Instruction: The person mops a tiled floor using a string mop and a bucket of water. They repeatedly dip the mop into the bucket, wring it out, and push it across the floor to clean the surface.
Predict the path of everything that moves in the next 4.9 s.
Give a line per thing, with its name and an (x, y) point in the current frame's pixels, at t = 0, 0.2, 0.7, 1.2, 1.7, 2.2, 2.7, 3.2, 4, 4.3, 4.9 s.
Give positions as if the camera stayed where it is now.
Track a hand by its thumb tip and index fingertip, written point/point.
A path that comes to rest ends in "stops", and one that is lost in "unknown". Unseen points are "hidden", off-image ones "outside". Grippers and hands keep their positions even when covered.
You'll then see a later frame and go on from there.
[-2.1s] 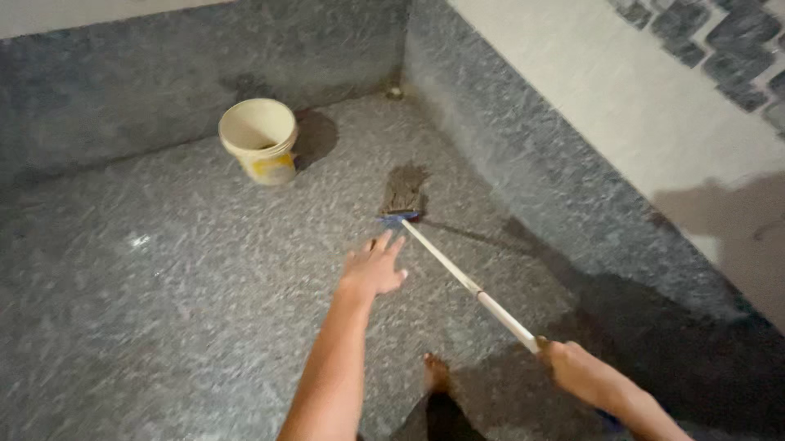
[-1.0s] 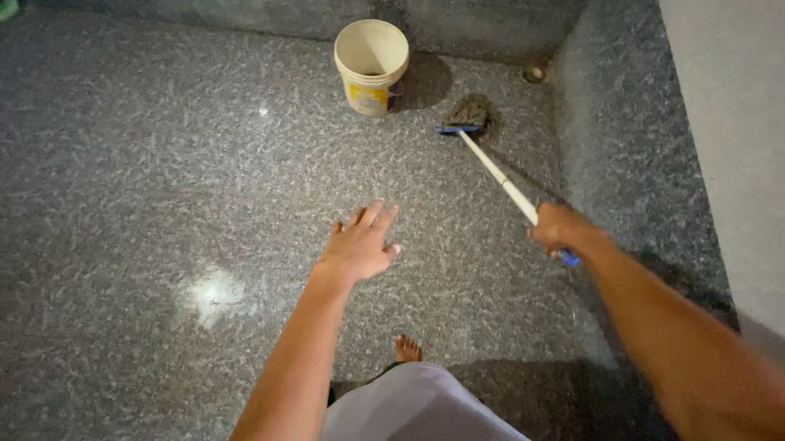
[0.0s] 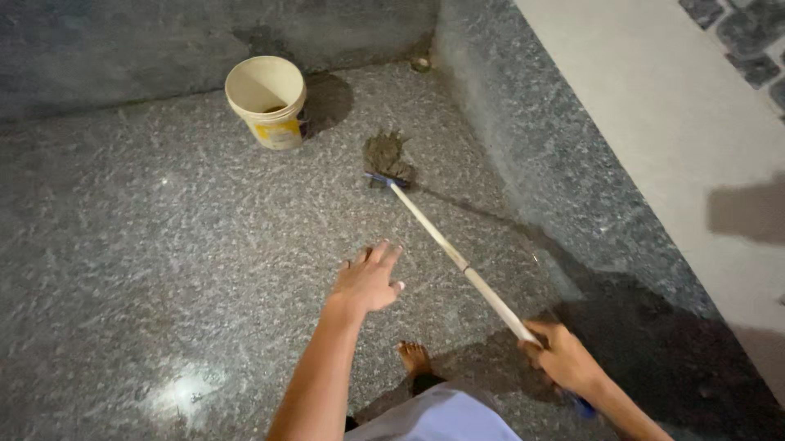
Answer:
string mop with white handle: (465, 268) (466, 229) (438, 167) (452, 229) (432, 335) (345, 188) (287, 153) (281, 216) (177, 180) (130, 121) (219, 130)
left hand: (399, 287)/(398, 248) (384, 286)/(377, 248) (311, 322)/(291, 284) (305, 351)/(284, 305) (311, 376)/(296, 328) (248, 365)/(222, 331) (242, 351)/(211, 324) (244, 314)/(220, 276) (122, 357)/(81, 333) (124, 355)/(92, 340) (152, 306)/(130, 281)
right hand: (524, 347)/(521, 332) (520, 293)/(510, 278) (475, 202)/(475, 204) (511, 286)/(508, 269) (530, 411)/(517, 376) (418, 206)/(414, 198) (348, 174)/(351, 171) (351, 231)/(345, 228) (241, 192)/(256, 194) (183, 117)/(196, 119) (280, 122)/(288, 123)

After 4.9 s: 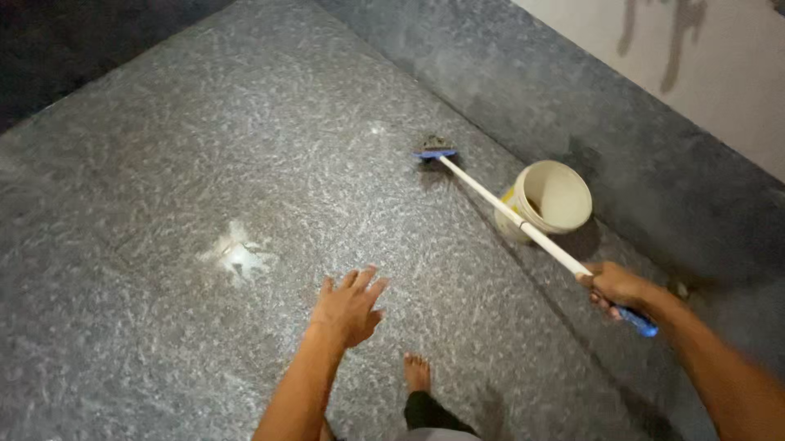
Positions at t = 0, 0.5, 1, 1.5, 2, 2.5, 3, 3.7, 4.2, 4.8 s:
string mop with white handle: (522, 224) (524, 263) (512, 146) (479, 152) (462, 187) (416, 125) (388, 76) (405, 117) (422, 62) (375, 47)
left hand: (380, 316)/(382, 279) (374, 303)/(381, 266) (353, 206)/(348, 175) (378, 206)/(371, 178) (384, 208)/(380, 180) (314, 213)/(304, 187) (318, 148)/(299, 119) (332, 153)/(325, 129) (328, 153)/(316, 129) (339, 165)/(320, 140)
right hand: (579, 274)/(576, 272) (570, 326)/(576, 326) (563, 179)/(570, 180) (515, 207)/(515, 207) (524, 240)/(517, 225) (475, 166)/(475, 165) (420, 118)/(427, 117) (462, 175)/(459, 180) (493, 63)/(501, 67) (419, 76)/(428, 78)

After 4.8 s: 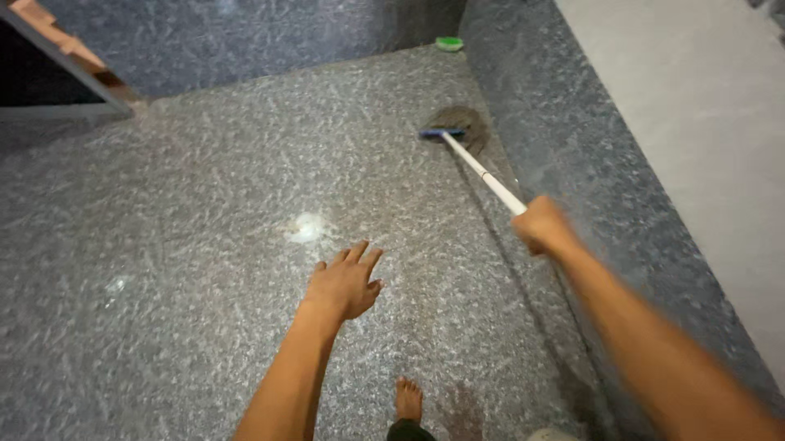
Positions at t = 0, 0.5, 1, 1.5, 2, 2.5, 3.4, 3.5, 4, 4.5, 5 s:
string mop with white handle: (485, 174) (488, 184) (500, 170) (498, 188) (456, 110) (458, 130) (459, 205) (448, 197) (442, 120) (429, 177) (438, 241)
left hand: (380, 288)/(378, 251) (329, 317)/(328, 277) (336, 250)/(337, 219) (332, 244)/(333, 214) (333, 228)/(334, 196) (321, 231)/(324, 196) (364, 215)/(365, 183) (356, 225)/(359, 193) (319, 222)/(317, 191) (311, 256)/(305, 225) (340, 243)/(335, 212)
right hand: (517, 221)/(527, 225) (517, 222)/(510, 228) (546, 217)/(545, 225) (551, 244)/(557, 251) (509, 163)/(509, 139) (507, 176)/(508, 164) (500, 268)/(507, 256) (485, 258)/(483, 241) (468, 158)/(468, 162) (463, 228)/(460, 212) (490, 318)/(489, 284)

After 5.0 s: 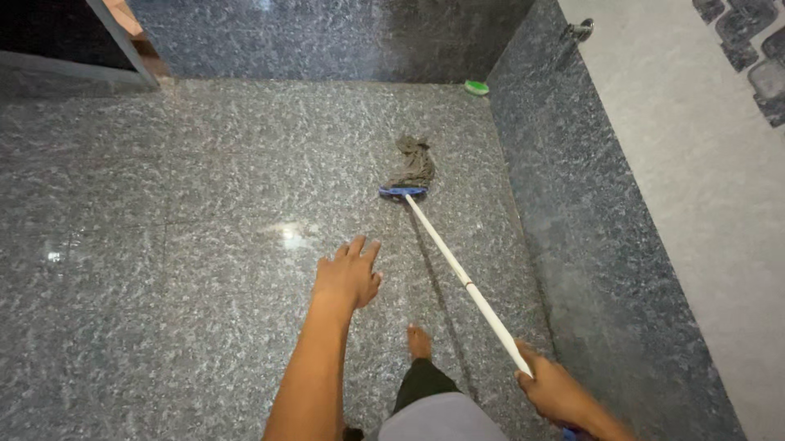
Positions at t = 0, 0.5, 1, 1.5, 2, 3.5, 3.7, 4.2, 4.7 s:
string mop with white handle: (467, 283) (443, 193) (449, 150) (470, 214) (455, 206) (335, 158) (327, 144) (277, 121) (314, 166)
left hand: (379, 276)/(375, 241) (372, 245)/(365, 212) (370, 235)/(359, 203) (390, 266)/(379, 235) (363, 225)/(346, 201) (301, 222)/(285, 198) (302, 209)/(286, 182) (279, 242)/(258, 212) (285, 279)/(264, 251)
right hand: (516, 370)/(514, 335) (483, 247)/(482, 230) (483, 195)/(477, 181) (534, 276)/(525, 249) (551, 239)/(527, 220) (396, 192)/(385, 173) (382, 177)/(376, 170) (327, 151)/(334, 156) (389, 210)/(394, 209)

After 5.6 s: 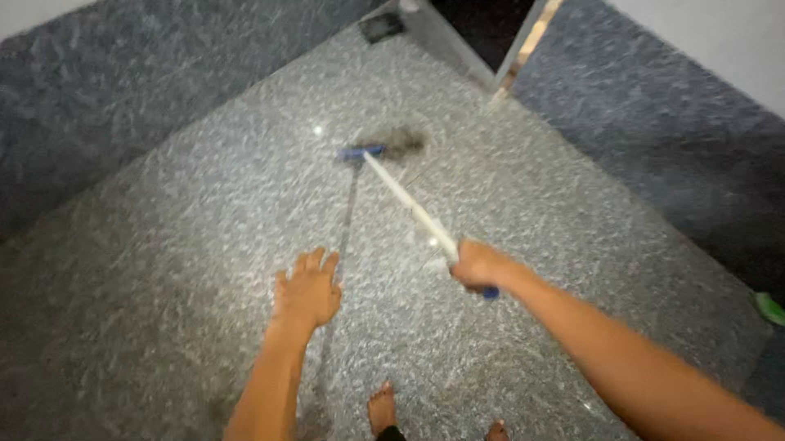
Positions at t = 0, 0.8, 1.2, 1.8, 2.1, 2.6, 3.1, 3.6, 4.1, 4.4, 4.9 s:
string mop with white handle: (412, 206) (442, 262) (430, 224) (401, 174) (429, 209) (415, 141) (395, 141) (414, 176) (332, 204) (302, 215) (280, 220)
left hand: (336, 290)/(332, 256) (367, 308)/(373, 275) (371, 280)/(378, 250) (340, 253)/(349, 224) (374, 273)/(383, 244) (381, 224)/(385, 195) (357, 258)/(353, 223) (347, 245)/(344, 211) (276, 302)/(265, 263) (306, 379)/(279, 341) (304, 409)/(264, 377)
right hand: (457, 269)/(464, 274) (493, 349)/(490, 342) (474, 288)/(479, 291) (451, 229)/(454, 224) (505, 285)/(495, 257) (476, 192)/(473, 173) (451, 192)/(452, 188) (501, 236)/(490, 213) (438, 230)/(420, 210) (398, 209)/(381, 198) (371, 216)/(365, 211)

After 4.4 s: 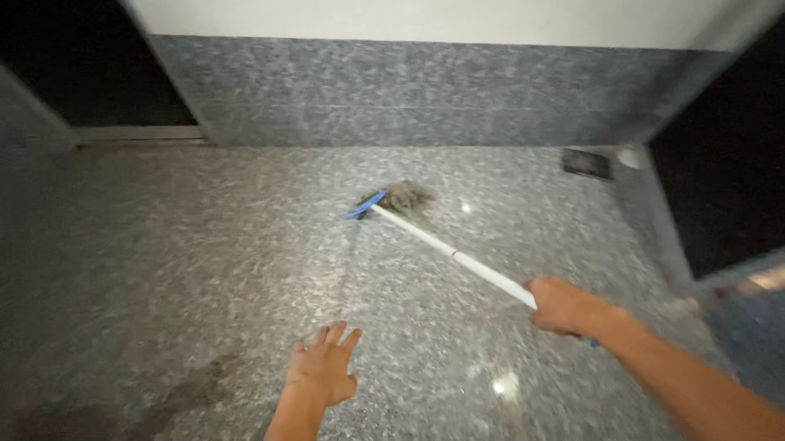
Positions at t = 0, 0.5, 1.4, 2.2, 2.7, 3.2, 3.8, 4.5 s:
string mop with white handle: (454, 254) (437, 244) (372, 325) (284, 271) (380, 277) (340, 215) (294, 212) (293, 294)
left hand: (353, 383)/(358, 333) (335, 405)/(330, 349) outside/(262, 437) outside outside/(275, 416) (282, 405)/(269, 350) (275, 394)/(254, 341) outside/(161, 408)
right hand: (542, 315)/(529, 293) (511, 300)/(507, 292) (471, 375)/(467, 357) (366, 302)/(362, 289) (467, 313)/(471, 303) (403, 229)/(402, 227) (375, 232)/(363, 227) (394, 303)/(376, 281)

